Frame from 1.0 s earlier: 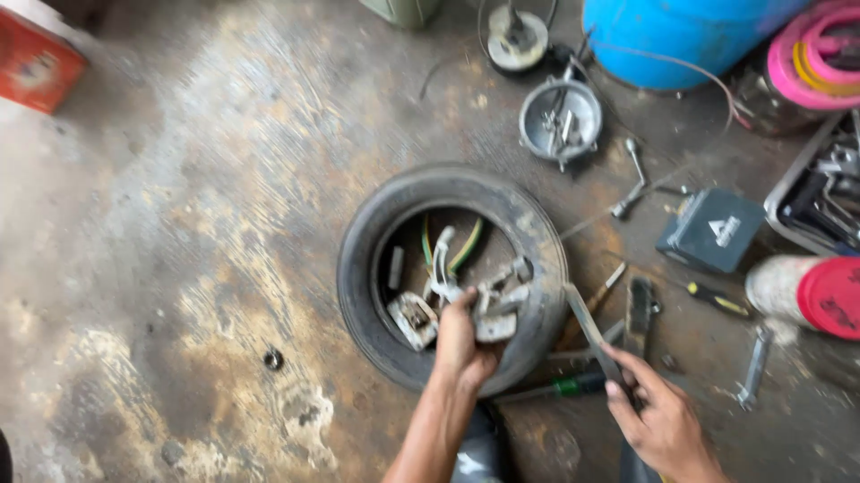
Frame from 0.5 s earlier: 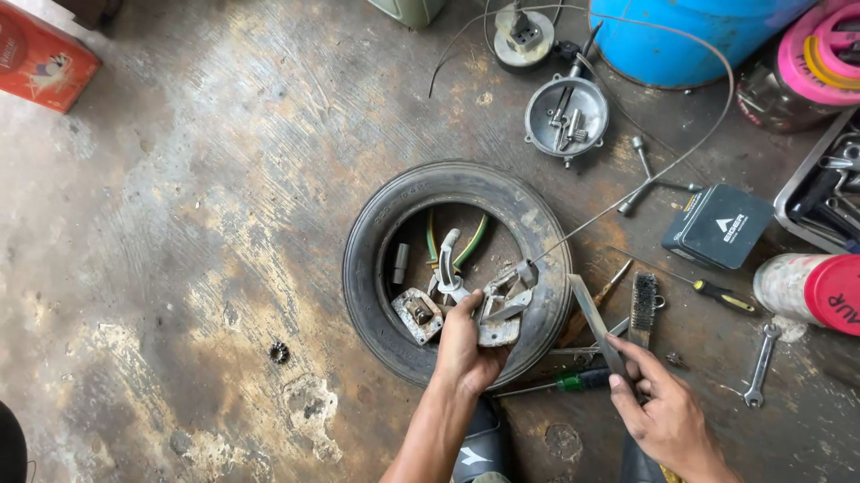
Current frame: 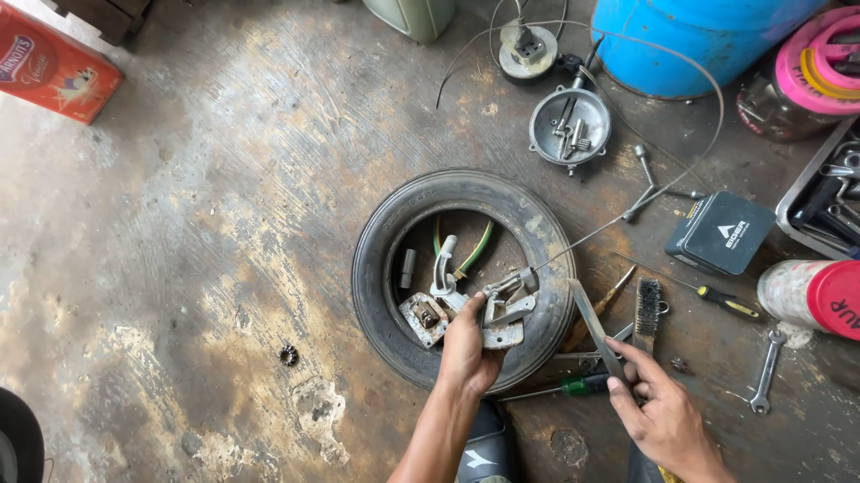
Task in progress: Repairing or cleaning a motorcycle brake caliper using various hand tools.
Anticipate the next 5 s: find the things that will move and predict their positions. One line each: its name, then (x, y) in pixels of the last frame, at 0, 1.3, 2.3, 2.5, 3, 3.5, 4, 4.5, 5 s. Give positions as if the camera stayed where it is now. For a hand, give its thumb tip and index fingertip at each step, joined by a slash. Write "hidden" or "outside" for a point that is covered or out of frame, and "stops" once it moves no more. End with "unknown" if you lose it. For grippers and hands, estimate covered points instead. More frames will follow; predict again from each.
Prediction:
gray metal lever assembly with cable: (499, 311) (505, 294) (496, 303) (495, 307) (508, 311) (495, 305) (495, 297) (534, 292) (542, 297)
flat metal file: (595, 330) (596, 328) (632, 347) (616, 357) (601, 353) (617, 378) (583, 372) (588, 367) (573, 360)
left hand: (477, 298)/(490, 295) (477, 291)/(467, 267) (467, 297)/(466, 259) (464, 297)/(466, 259) (473, 282)/(477, 263) (456, 281)/(481, 269) (452, 280)/(493, 277) (508, 283)/(510, 286) (519, 276)/(502, 291)
right hand: (615, 391)/(610, 344) (613, 387)/(612, 339) (645, 399)/(644, 361) (640, 397)/(633, 367) (612, 392)/(609, 353) (639, 421)/(628, 377) (601, 410)/(595, 363) (604, 403)/(592, 363) (586, 392)/(573, 366)

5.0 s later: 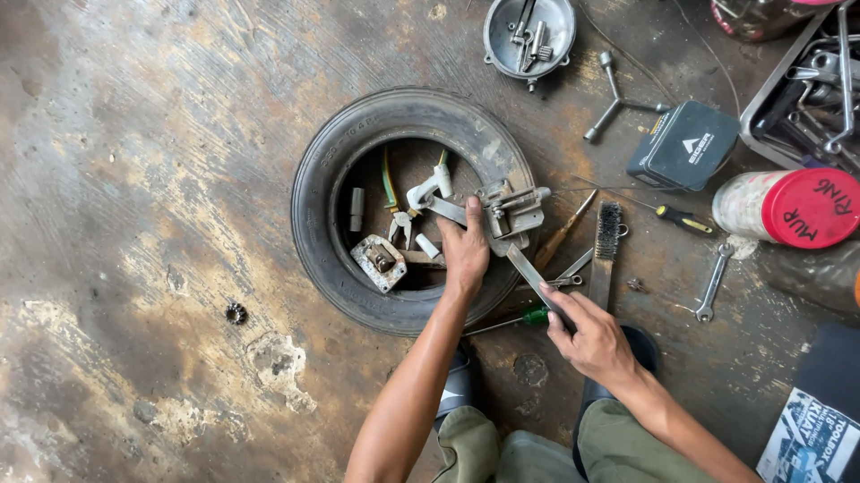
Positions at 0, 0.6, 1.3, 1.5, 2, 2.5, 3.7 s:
flat metal file: (537, 284) (526, 279) (524, 276) (525, 281) stops
left hand: (477, 196)/(459, 211) (479, 196)/(460, 195) (481, 201)/(474, 201) (481, 202)/(476, 203) (484, 202)/(481, 203) (482, 203)/(480, 206) (470, 204)/(462, 201)

